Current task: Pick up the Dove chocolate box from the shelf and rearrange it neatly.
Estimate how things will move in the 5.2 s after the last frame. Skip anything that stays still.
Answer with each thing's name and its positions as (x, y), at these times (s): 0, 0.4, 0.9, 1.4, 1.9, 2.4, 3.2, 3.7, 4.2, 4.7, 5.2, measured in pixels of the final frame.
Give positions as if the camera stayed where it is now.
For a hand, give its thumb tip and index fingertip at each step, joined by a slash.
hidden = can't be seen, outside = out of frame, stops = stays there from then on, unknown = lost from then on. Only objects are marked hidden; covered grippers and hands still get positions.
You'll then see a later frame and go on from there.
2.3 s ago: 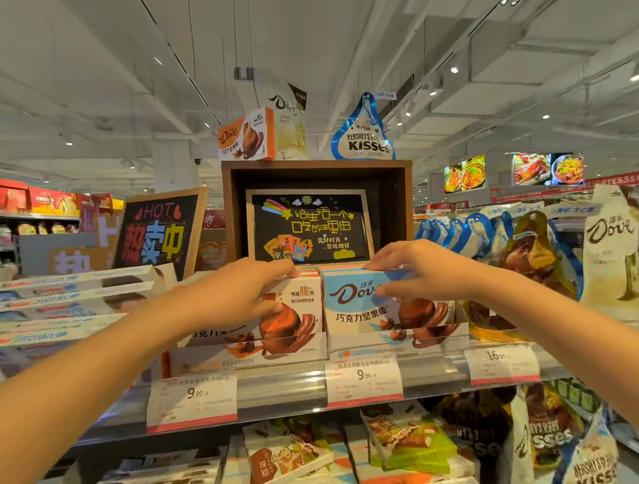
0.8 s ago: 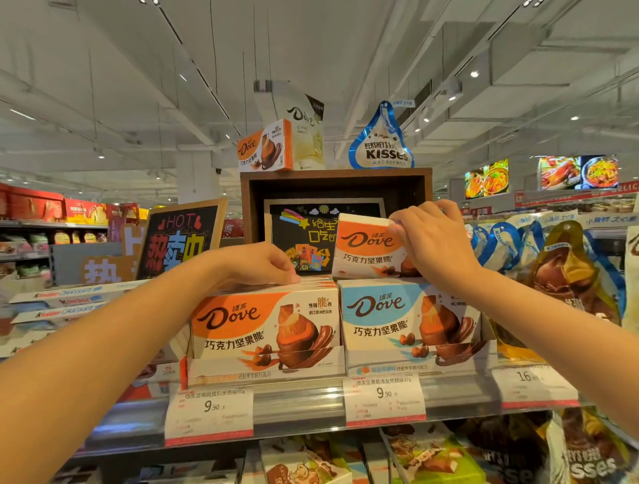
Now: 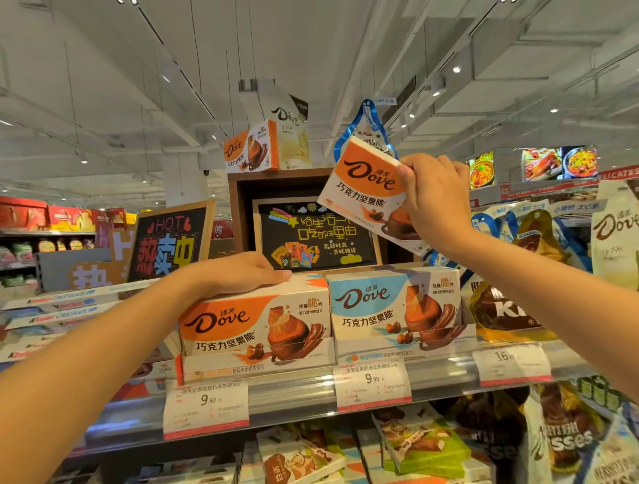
orange Dove chocolate box: (377, 197) (366, 200) (329, 237) (308, 253) (307, 264) (310, 267) (313, 277) (274, 263) (249, 251) (291, 280) hidden
blue Dove chocolate box: hidden (297, 271) (258, 264) (224, 260) (221, 263) (229, 262) (243, 243) (352, 198) (379, 204) (397, 259) (393, 299)
left hand: (294, 272)/(276, 296) (297, 274)/(264, 292) (276, 252)/(266, 245) (253, 250)/(233, 238) (252, 250)/(230, 242) (255, 255)/(229, 242) (262, 223)/(242, 188) (279, 266)/(276, 242) (276, 238)/(289, 222) (290, 286)/(303, 265) (332, 301)/(341, 255)
right hand: (402, 160)/(398, 163) (388, 160)/(383, 166) (304, 203)/(307, 205) (240, 228)/(242, 230) (231, 238)/(235, 238) (233, 239)/(237, 239) (274, 219)/(267, 214) (392, 187)/(387, 193) (425, 202)/(413, 204) (433, 245)/(425, 243) (424, 269)/(409, 264)

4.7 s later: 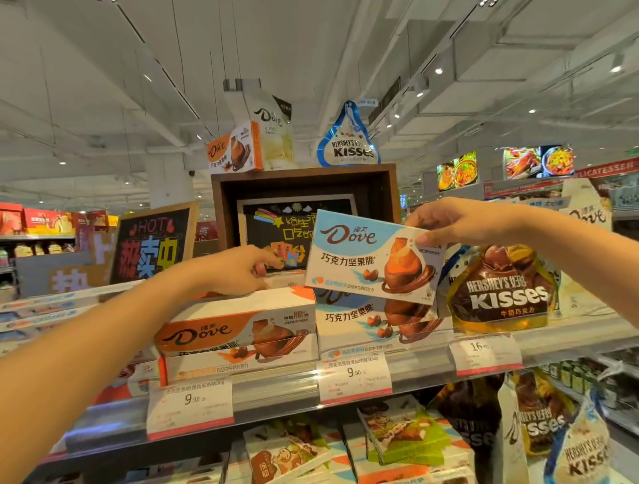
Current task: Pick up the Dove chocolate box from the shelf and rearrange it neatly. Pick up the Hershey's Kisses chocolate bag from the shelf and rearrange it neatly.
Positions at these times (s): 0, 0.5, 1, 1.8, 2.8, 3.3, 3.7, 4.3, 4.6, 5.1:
blue Dove chocolate box: (376, 256) (373, 295) (372, 305) (398, 306) stops
brown Hershey's Kisses bag: (501, 284) (501, 284) (501, 284) (514, 282) (510, 270) (554, 267) (616, 389) outside outside (580, 482)
white Dove chocolate pouch: (584, 250) (584, 250) (584, 250) (584, 250) (585, 244) outside outside outside (619, 417) (582, 408)
left hand: (274, 285)/(287, 264) (315, 298)/(323, 254) (328, 284)/(326, 274) (455, 250)/(443, 238) (500, 231)/(498, 226) (531, 216)/(520, 232) (592, 316)/(618, 338) outside (607, 446)/(629, 467) (562, 428)/(567, 447)
right hand: (411, 242)/(403, 241) (403, 266)/(390, 260) (396, 281)/(392, 272) (536, 215)/(528, 199) (596, 239)/(592, 234) outside outside outside outside (592, 438)/(569, 395)

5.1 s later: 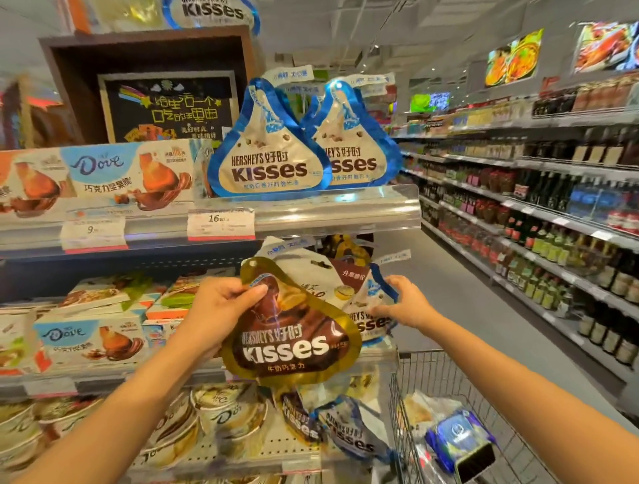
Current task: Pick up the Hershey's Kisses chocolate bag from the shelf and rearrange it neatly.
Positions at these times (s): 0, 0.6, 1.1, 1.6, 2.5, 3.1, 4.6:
brown Hershey's Kisses bag: (288, 329) (233, 311) (200, 284) (219, 278) (235, 281) (326, 295) (328, 298)
white Dove chocolate pouch: (319, 279) (284, 268) (261, 240) (276, 234) (279, 220) (257, 242) (197, 304)
blue Hershey's Kisses bag: (371, 309) (356, 285) (286, 130) (257, 151) (265, 149) stops
left hand: (265, 287)/(267, 302) (230, 264)/(236, 268) (217, 240)/(225, 244) (222, 233)/(220, 246) (241, 236)/(245, 237) (252, 227)/(257, 209) (173, 284)/(143, 272)
right hand: (366, 310)/(379, 280) (363, 268)/(370, 267) (297, 119)/(318, 119) (264, 141)/(275, 136) (261, 261)/(263, 243) (349, 281)/(357, 283) (267, 315)/(298, 278)

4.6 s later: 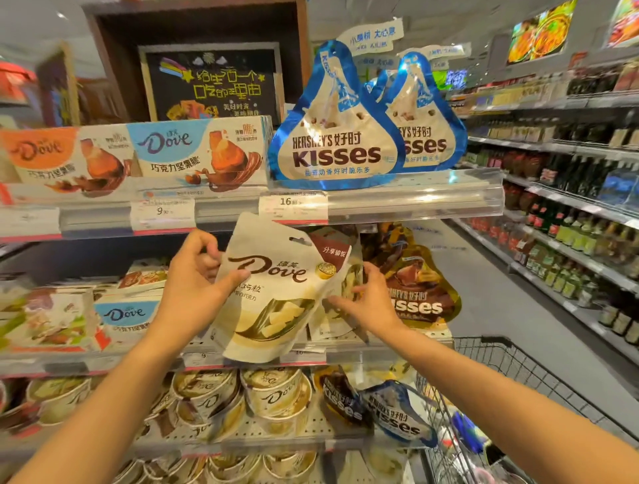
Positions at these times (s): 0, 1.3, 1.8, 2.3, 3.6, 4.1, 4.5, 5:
white Dove chocolate pouch: (278, 289) (321, 342) (325, 363) (312, 385) (300, 345) (311, 292) (336, 269) (341, 267)
white Dove chocolate pouch: (337, 299) (320, 275) (330, 286) (329, 320) (359, 288) (379, 230) (400, 191) (411, 193)
blue Hershey's Kisses bag: (397, 414) (397, 414) (397, 414) (394, 409) (410, 339) (432, 173) (439, 92) (440, 118)
left hand: (249, 268)/(225, 256) (292, 309)/(300, 304) (304, 316)/(305, 314) (289, 351)/(298, 349) (287, 298)/(284, 267) (298, 251)/(303, 241) (328, 223)/(317, 226) (335, 217)/(322, 218)
right hand: (327, 301)/(353, 264) (347, 312)/(351, 310) (389, 316)/(374, 317) (402, 413)/(427, 393) (405, 327)/(437, 341) (434, 171)/(444, 171) (444, 84)/(442, 78) (439, 111)/(441, 110)

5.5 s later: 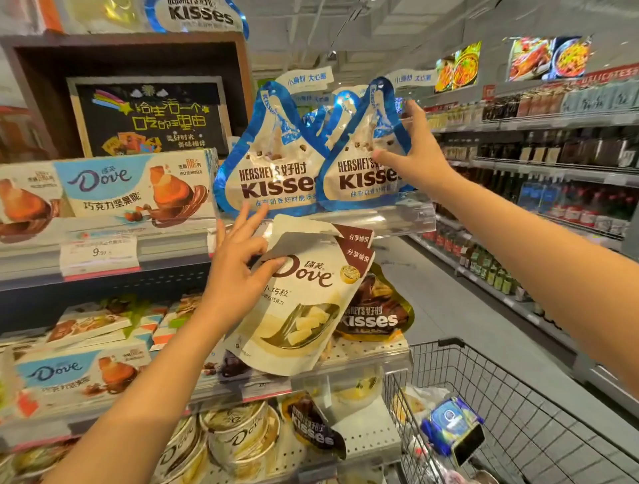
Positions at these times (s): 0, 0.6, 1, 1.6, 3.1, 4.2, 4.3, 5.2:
white Dove chocolate pouch: (300, 297) (300, 348) (313, 390) (370, 413) (361, 404) stops
white Dove chocolate pouch: (339, 232) (303, 262) (258, 341) (288, 432) (300, 417) (309, 456) (315, 448) (308, 419)
brown Hershey's Kisses bag: (313, 426) (313, 426) hidden hidden (330, 434) (386, 435) (394, 429) (379, 410)
left hand: (284, 257)/(269, 264) (274, 299)/(269, 288) (290, 359)/(282, 332) (311, 396)/(299, 400) (297, 390)/(291, 360) (291, 429)/(283, 444) (290, 427)/(283, 436) (287, 408)/(286, 405)
right hand: (370, 154)/(405, 105) (334, 317)/(366, 292) (335, 394)/(333, 377) (387, 405)/(383, 399) (323, 440)/(328, 414) (409, 434)/(411, 442) (416, 432)/(422, 448) (407, 414)/(419, 433)

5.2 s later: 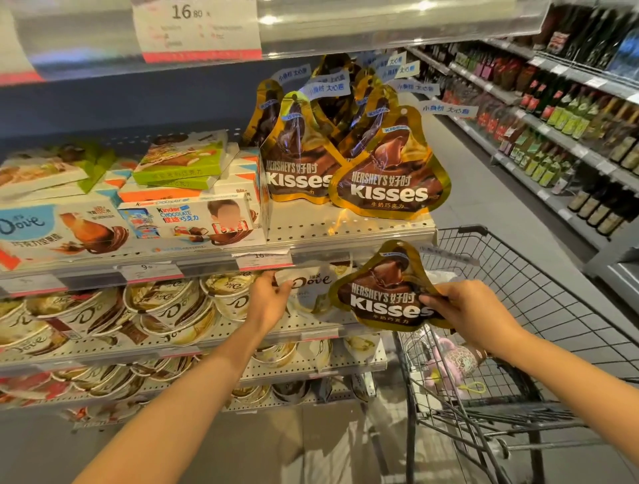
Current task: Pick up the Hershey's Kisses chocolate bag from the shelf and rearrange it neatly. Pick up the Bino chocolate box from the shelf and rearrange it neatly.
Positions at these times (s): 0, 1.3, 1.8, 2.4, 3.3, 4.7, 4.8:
brown Hershey's Kisses bag: (389, 291) (317, 184) (276, 182) (263, 179) (263, 179) hidden hidden
green and white Bino chocolate boxes: (52, 170) (52, 170) (52, 170) (66, 163) (82, 165) outside outside
green and white Bino chocolate boxes: (183, 160) (183, 160) (183, 160) (170, 159) (167, 150) outside outside
left hand: (290, 281)/(289, 277) (247, 265)/(233, 205) (205, 212)/(195, 176) (68, 148)/(44, 148) (69, 144)/(68, 152) outside outside
right hand: (421, 297)/(431, 317) (343, 189)/(343, 175) (263, 173)/(259, 139) (138, 149)/(224, 152) (132, 157)/(217, 149) outside outside

